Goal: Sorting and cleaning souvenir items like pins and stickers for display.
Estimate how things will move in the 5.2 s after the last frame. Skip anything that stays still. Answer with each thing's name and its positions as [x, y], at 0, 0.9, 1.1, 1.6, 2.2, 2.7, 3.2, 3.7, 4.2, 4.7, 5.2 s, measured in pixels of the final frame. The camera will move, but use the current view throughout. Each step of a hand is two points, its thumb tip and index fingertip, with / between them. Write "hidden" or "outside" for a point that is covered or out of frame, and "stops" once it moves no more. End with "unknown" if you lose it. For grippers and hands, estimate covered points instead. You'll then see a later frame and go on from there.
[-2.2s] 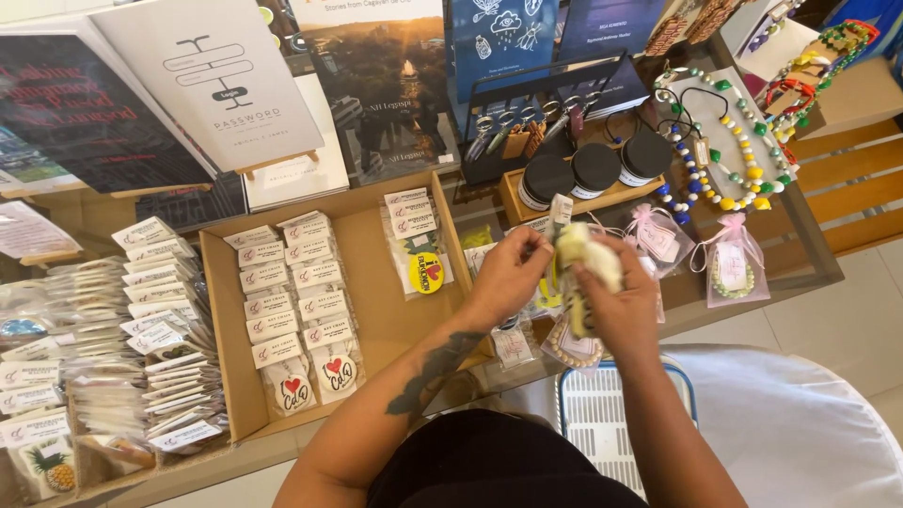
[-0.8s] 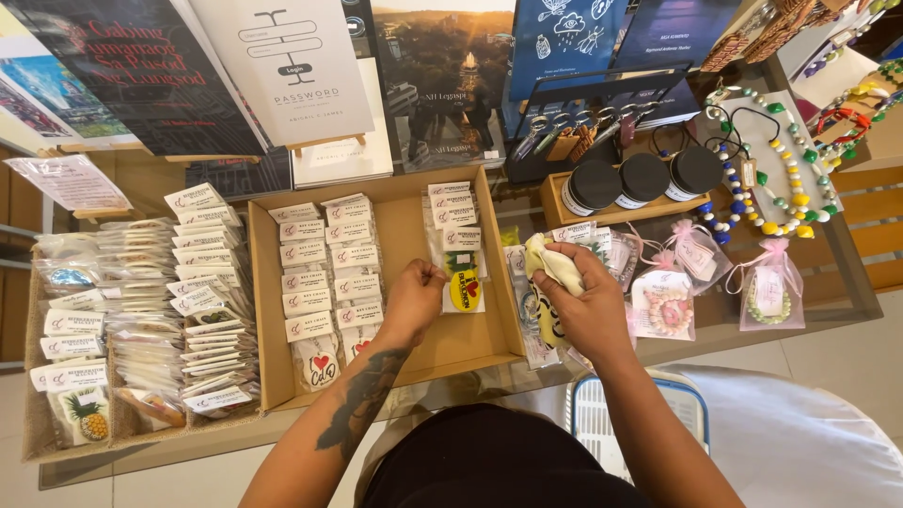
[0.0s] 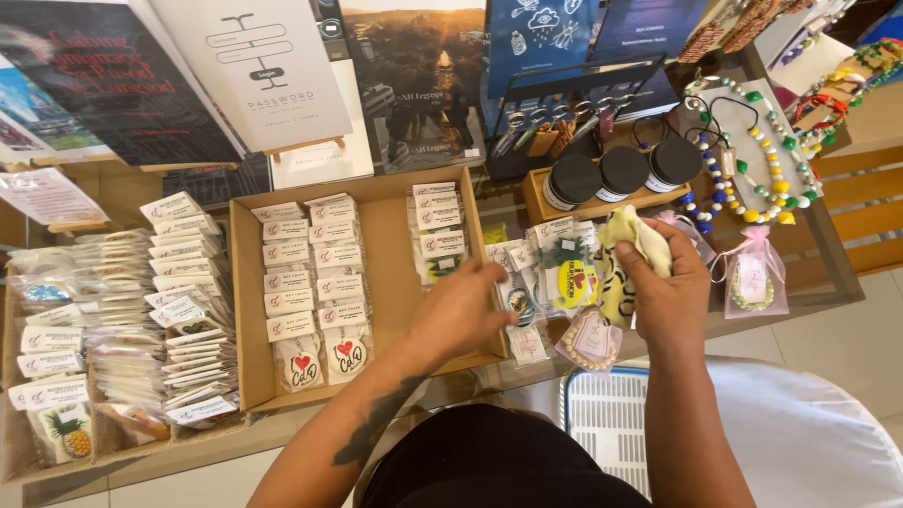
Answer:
yellow patterned cloth: [626, 258] [604, 296] [602, 293] [586, 277] [564, 285] [529, 294] [530, 294] [535, 293] [579, 278] [615, 299] [597, 301]
bagged yellow pineapple magnet: [569, 268] [569, 268] [569, 268] [579, 237] [461, 238] [447, 296] [448, 302] [448, 301] [463, 295] stops
left hand: [509, 315]/[502, 277] [550, 255]/[545, 231] [550, 251]/[552, 239] [560, 225]/[557, 224] [431, 221]/[432, 217] [432, 275]/[431, 269] [433, 295]/[425, 271] [441, 303]/[420, 265] [437, 282]/[409, 230] [546, 254]/[537, 237] [543, 246]/[544, 235]
right hand: [620, 244]/[636, 225] [590, 280]/[600, 264] [591, 280]/[600, 264] [576, 276]/[592, 248] [551, 274]/[553, 249] [515, 282]/[517, 258] [516, 283]/[519, 259] [519, 282]/[522, 258] [576, 263]/[582, 237] [605, 283]/[611, 263] [584, 290]/[590, 271]

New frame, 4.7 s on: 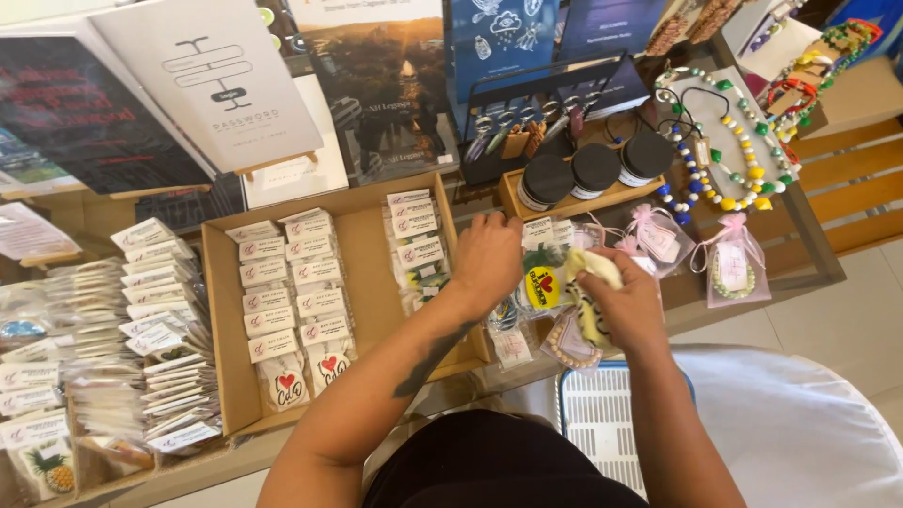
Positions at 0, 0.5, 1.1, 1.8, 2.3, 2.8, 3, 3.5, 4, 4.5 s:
yellow patterned cloth: [591, 289] [574, 293] [576, 278] [546, 276] [524, 275] [529, 276] [553, 271] [600, 273] [589, 281] [560, 274]
bagged yellow pineapple magnet: [540, 265] [543, 264] [541, 251] [419, 273] [428, 319] stops
bagged yellow pineapple magnet: hidden hidden hidden hidden hidden hidden hidden [549, 262] [550, 254] [500, 214]
left hand: [519, 250]/[509, 234] [516, 243]/[517, 231] [533, 247]/[514, 194] [412, 275]/[404, 228] [424, 318]/[419, 269] [427, 322]/[412, 248] [429, 309]/[414, 240] [509, 249]/[508, 234] [532, 220]/[525, 218] [489, 205]/[475, 161]
right hand: [580, 274]/[585, 254] [560, 283]/[565, 264] [564, 267]/[570, 247] [532, 264]/[540, 241] [513, 265]/[520, 240] [516, 266]/[523, 240] [544, 258]/[553, 234] [593, 262]/[602, 241] [581, 266]/[589, 247] [546, 268]/[557, 245]

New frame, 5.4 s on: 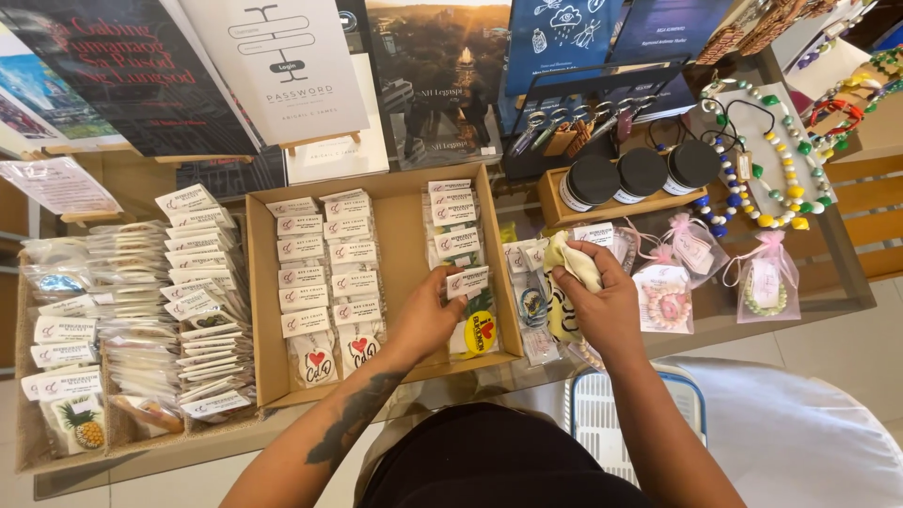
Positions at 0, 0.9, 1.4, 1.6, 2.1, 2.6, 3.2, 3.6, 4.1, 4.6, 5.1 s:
yellow patterned cloth: [569, 279] [592, 281] [651, 272] [663, 278] [647, 299] [654, 288] [632, 268] [612, 307] [555, 343] [546, 346] [541, 352]
bagged yellow pineapple magnet: hidden hidden [605, 271] [605, 271] [605, 271] [622, 269] [618, 230] [550, 221] [498, 283] [481, 318] [481, 308]
left hand: [464, 301]/[460, 274] [456, 292]/[451, 263] [532, 261]/[532, 234] [572, 263]/[571, 245] [573, 248]/[575, 222] [606, 243]/[612, 234] [593, 205]/[596, 200] [518, 184]/[522, 176] [478, 275]/[460, 230] [464, 317]/[457, 272] [465, 334]/[433, 272]
right hand: [555, 272]/[565, 247] [581, 269]/[592, 245] [649, 262]/[664, 239] [669, 271]/[685, 248] [645, 287]/[653, 270] [656, 278]/[666, 261] [629, 269]/[647, 243] [610, 270]/[608, 247] [522, 307]/[524, 305] [518, 311]/[520, 305] [510, 322]/[520, 299]

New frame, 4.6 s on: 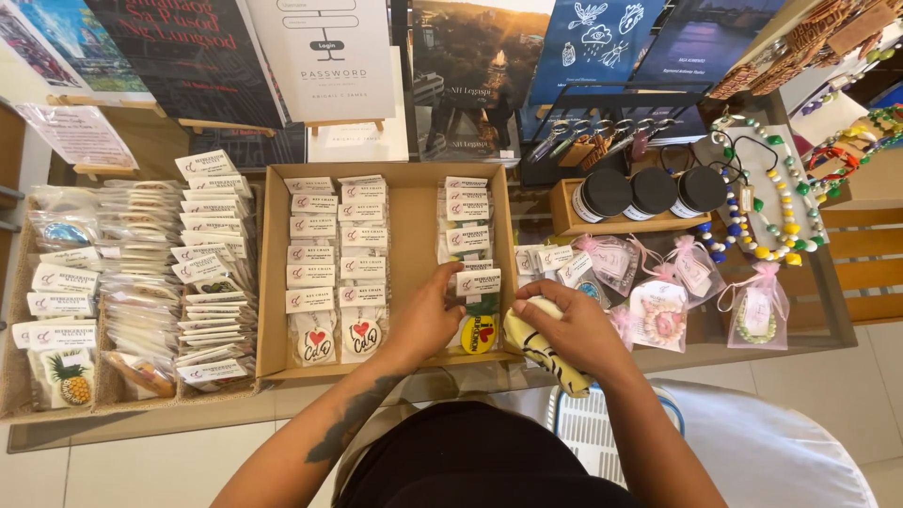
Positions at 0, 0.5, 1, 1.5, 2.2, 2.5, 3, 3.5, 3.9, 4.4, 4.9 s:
yellow patterned cloth: [542, 343] [537, 348] [539, 292] [567, 279] [661, 287] [656, 286] [661, 284] [648, 268] [540, 278] [489, 298] [492, 297]
bagged round blue magnet: [583, 282] [583, 282] [583, 282] [583, 282] [583, 282] [583, 282] [580, 285] [588, 242] [440, 161] [417, 189] [414, 188]
left hand: [462, 309]/[459, 264] [461, 326]/[434, 262] [459, 315]/[435, 263] [458, 296]/[428, 243] [575, 271]/[570, 255] [569, 265]/[577, 240] [571, 263]/[577, 241] [582, 221]/[589, 210] [424, 151]/[430, 132] [407, 174]/[409, 163] [405, 178]/[401, 167]
right hand: [518, 305]/[520, 301] [509, 315]/[521, 295] [529, 269]/[540, 250] [565, 265]/[577, 243] [677, 273]/[682, 259] [671, 272]/[679, 259] [686, 273]/[693, 259] [651, 262]/[671, 239] [532, 277]/[542, 247] [482, 296]/[487, 268] [484, 293]/[488, 266]

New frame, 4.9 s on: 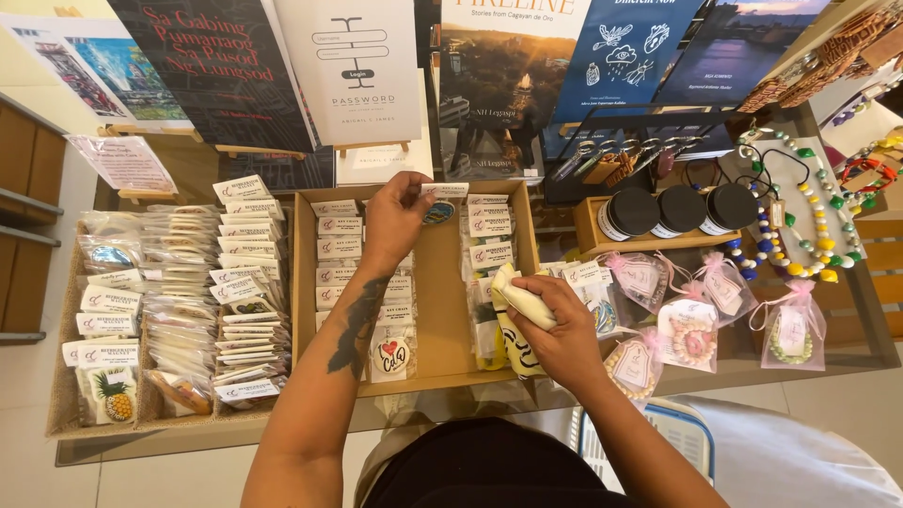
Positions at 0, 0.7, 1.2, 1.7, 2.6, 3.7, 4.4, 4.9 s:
yellow patterned cloth: [519, 315] [516, 316] [541, 288] [666, 285] [683, 309] [534, 322] stops
bagged round blue magnet: [597, 303] [597, 303] [597, 303] [597, 303] [620, 295] [440, 225] stops
left hand: [432, 197]/[428, 186] [417, 199]/[412, 195] [417, 206]/[412, 200] [530, 249]/[533, 239] [602, 270]/[597, 258] [431, 203]/[427, 194] [421, 203]/[412, 194] [423, 207]/[407, 196]
right hand: [511, 311]/[515, 284] [508, 314]/[512, 285] [534, 283]/[540, 256] [677, 274]/[692, 252] [690, 298]/[701, 278] [525, 312]/[526, 287] stops

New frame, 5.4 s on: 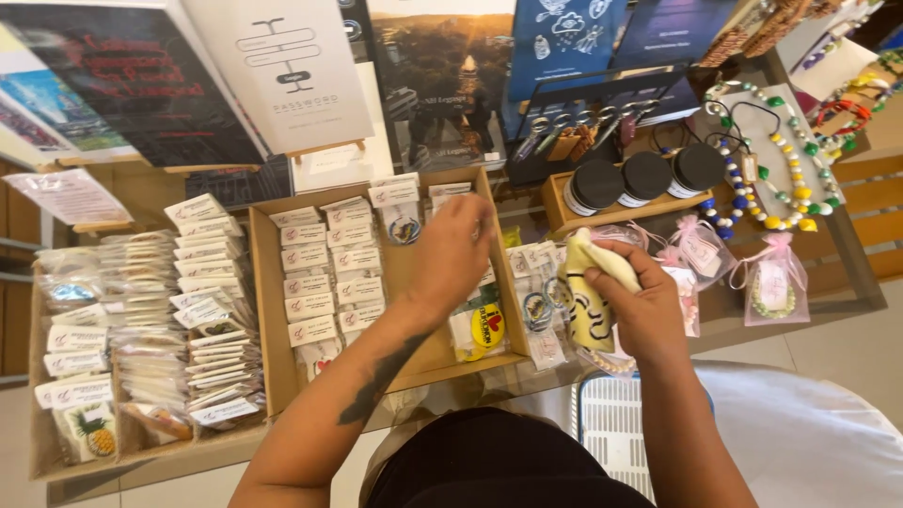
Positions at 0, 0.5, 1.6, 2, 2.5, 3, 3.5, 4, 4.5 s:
yellow patterned cloth: [595, 282] [643, 297] [611, 290] [551, 290] [523, 301] [525, 301] [525, 302] [535, 299] [621, 287]
bagged round blue magnet: [559, 284] [559, 284] [561, 223] [463, 231] [407, 239] stops
left hand: [489, 228]/[487, 212] [558, 268]/[563, 252] [551, 223]/[545, 203] [451, 222]/[448, 200] [396, 233]/[390, 211] [391, 228]/[389, 215] [388, 228]/[378, 213] [388, 227]/[372, 205] [533, 255]/[536, 238]
right hand: [592, 274]/[596, 246] [639, 282]/[645, 258] [603, 281]/[610, 255] [540, 280]/[542, 251] [513, 294]/[513, 267] [514, 294]/[513, 268] [514, 294]/[514, 269] [523, 292]/[525, 266] [617, 271]/[621, 245]

